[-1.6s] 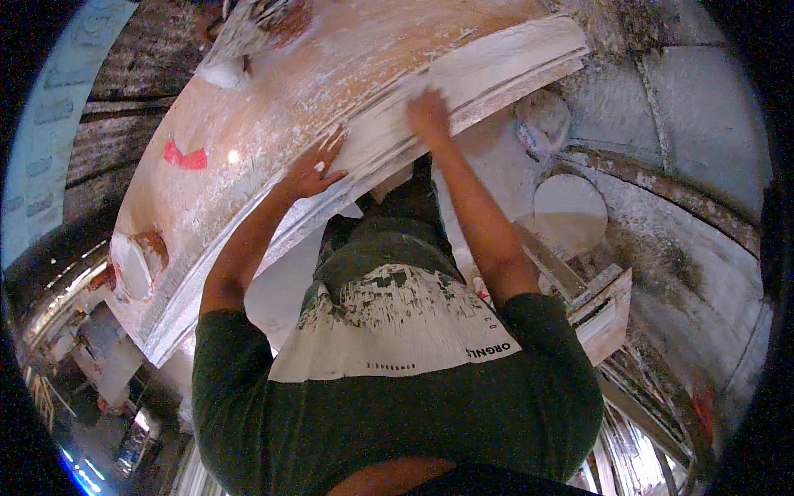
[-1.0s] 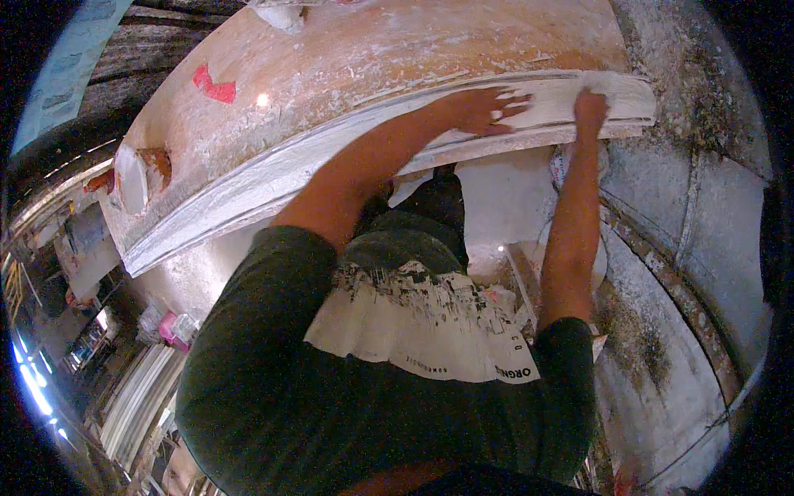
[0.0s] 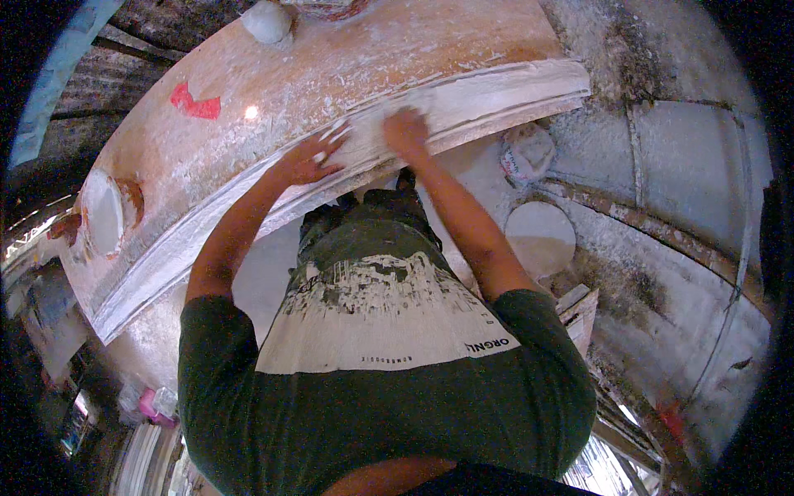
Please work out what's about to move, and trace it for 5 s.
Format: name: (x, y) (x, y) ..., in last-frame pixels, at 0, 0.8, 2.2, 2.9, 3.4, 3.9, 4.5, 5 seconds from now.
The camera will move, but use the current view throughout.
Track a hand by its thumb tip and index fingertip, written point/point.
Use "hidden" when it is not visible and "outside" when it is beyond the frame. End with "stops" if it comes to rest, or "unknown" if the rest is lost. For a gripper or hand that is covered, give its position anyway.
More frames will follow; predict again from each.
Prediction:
left hand: (341, 166)/(350, 133) (285, 198)/(294, 167) (528, 96)/(533, 76) (490, 117)/(500, 98) (378, 140)/(387, 113) (496, 100)/(500, 75) (565, 97)/(566, 94) (585, 90)/(592, 83)
right hand: (385, 126)/(396, 121) (352, 164)/(366, 153) (534, 80)/(537, 79) (515, 83)/(524, 85) (431, 104)/(442, 96) (558, 72)/(563, 75) (581, 81)/(575, 76) (587, 88)/(575, 85)

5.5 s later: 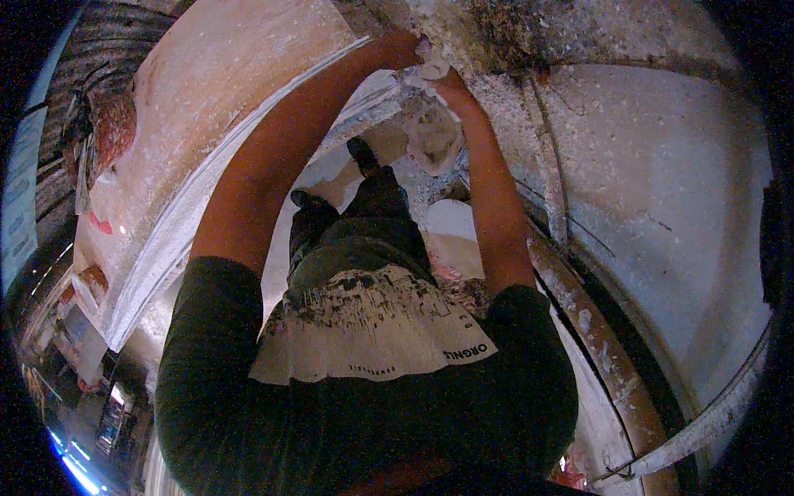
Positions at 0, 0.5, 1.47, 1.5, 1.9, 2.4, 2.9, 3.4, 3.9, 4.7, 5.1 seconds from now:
left hand: (422, 62)/(421, 43) (357, 55)/(349, 37) (174, 277)/(173, 272) (172, 285)/(171, 281) (180, 346)/(184, 342) (189, 376)/(195, 372) (174, 389)/(178, 386) (154, 385)/(159, 383) (149, 381)/(154, 377) (102, 351)/(101, 346) (109, 353)/(104, 346)
right hand: (417, 76)/(422, 60) (412, 62)/(426, 47) (229, 211)/(222, 204) (220, 216)/(213, 209) (174, 262)/(166, 251) (139, 299)/(131, 292) (123, 330)/(120, 326) (114, 342)/(111, 336) (114, 342)/(113, 338) (122, 347)/(119, 341) (113, 341)/(115, 336)

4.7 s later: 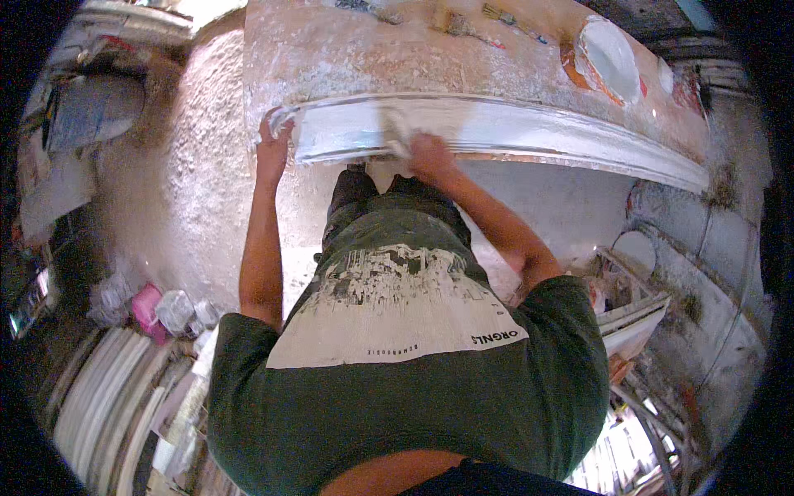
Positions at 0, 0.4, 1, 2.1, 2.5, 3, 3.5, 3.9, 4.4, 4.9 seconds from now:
left hand: (292, 122)/(280, 111) (312, 142)/(328, 115) (394, 140)/(414, 111) (408, 148)/(428, 138) (418, 155)/(437, 146) (573, 159)/(584, 155) (571, 158)/(578, 153) (618, 171)/(625, 167) (662, 180)/(664, 176) (683, 186)/(686, 182)
right hand: (404, 156)/(404, 141) (371, 128)/(386, 123) (483, 114)/(493, 119) (515, 147)/(521, 154) (497, 146)/(499, 152) (597, 149)/(591, 157) (595, 138)/(596, 138) (640, 143)/(637, 148) (673, 158)/(669, 162) (697, 170)/(694, 172)

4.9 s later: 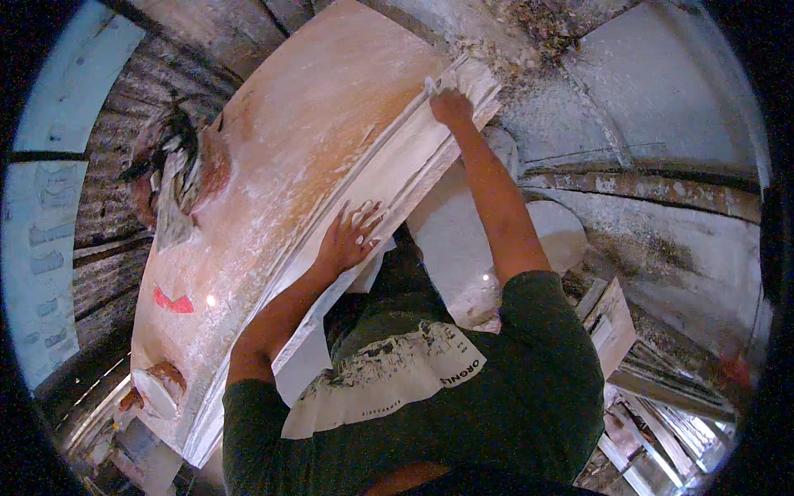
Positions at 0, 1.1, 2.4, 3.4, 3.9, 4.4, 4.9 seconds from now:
left hand: (376, 241)/(382, 217) (418, 132)/(418, 108) (307, 327)/(292, 320) (247, 429)/(241, 423) (259, 473)/(260, 464) (251, 481)/(256, 471) (187, 465)/(186, 456)
right hand: (435, 94)/(445, 97) (465, 131)/(467, 113) (438, 87)/(439, 80) (244, 379)/(236, 376) (244, 377)/(237, 367) (218, 417)/(208, 411) (197, 447)/(188, 446)

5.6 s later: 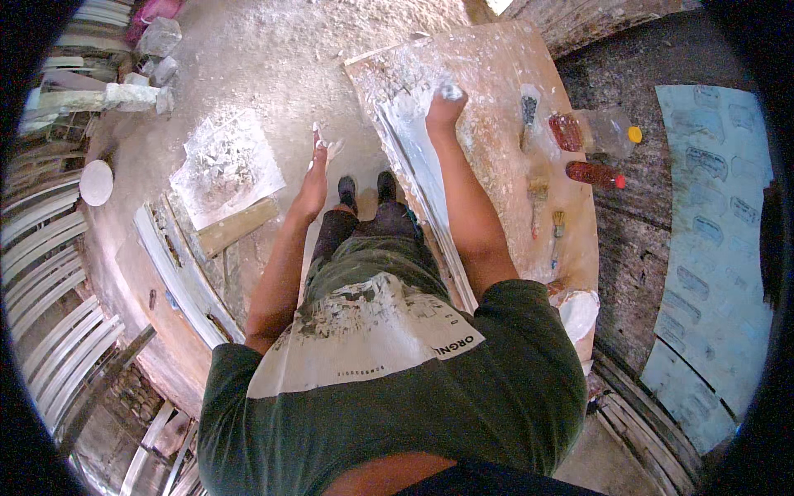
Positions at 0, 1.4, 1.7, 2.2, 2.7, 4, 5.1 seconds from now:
translucent plastic profile scraper: hidden hidden hidden hidden (520, 142) (429, 120) (508, 339)
left hand: (322, 152)/(312, 141) (432, 111)/(441, 116) (438, 127)/(444, 130) (421, 147)/(414, 136) (380, 134)/(383, 128) (401, 133)/(400, 126) (490, 350)/(490, 341)
right hand: (436, 87)/(446, 85) (460, 196)/(467, 194) (463, 197)/(471, 191) (515, 173)/(520, 170) (513, 168)/(522, 170) (446, 114)/(456, 105) (524, 334)/(529, 327)

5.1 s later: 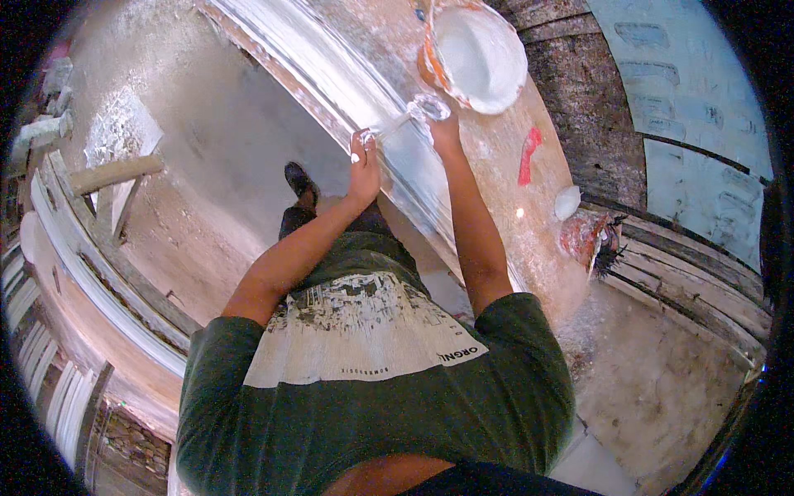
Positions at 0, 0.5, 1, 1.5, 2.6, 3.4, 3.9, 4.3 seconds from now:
translucent plastic profile scraper: (396, 123) (472, 236) (514, 286) (535, 319) (545, 320) (449, 296) (469, 300) (487, 301)
left hand: (371, 143)/(368, 135) (458, 254)/(455, 244) (508, 303)/(504, 293) (525, 331)/(526, 323) (531, 329)/(531, 323) (444, 316)/(430, 308) (462, 317)/(448, 308) (482, 318)/(469, 307)
right hand: (418, 110)/(422, 100) (486, 222)/(489, 209) (528, 276)/(530, 268) (546, 314)/(548, 306) (544, 321)/(548, 317) (461, 301)/(464, 293) (519, 315)/(524, 311) (537, 314)/(535, 314)

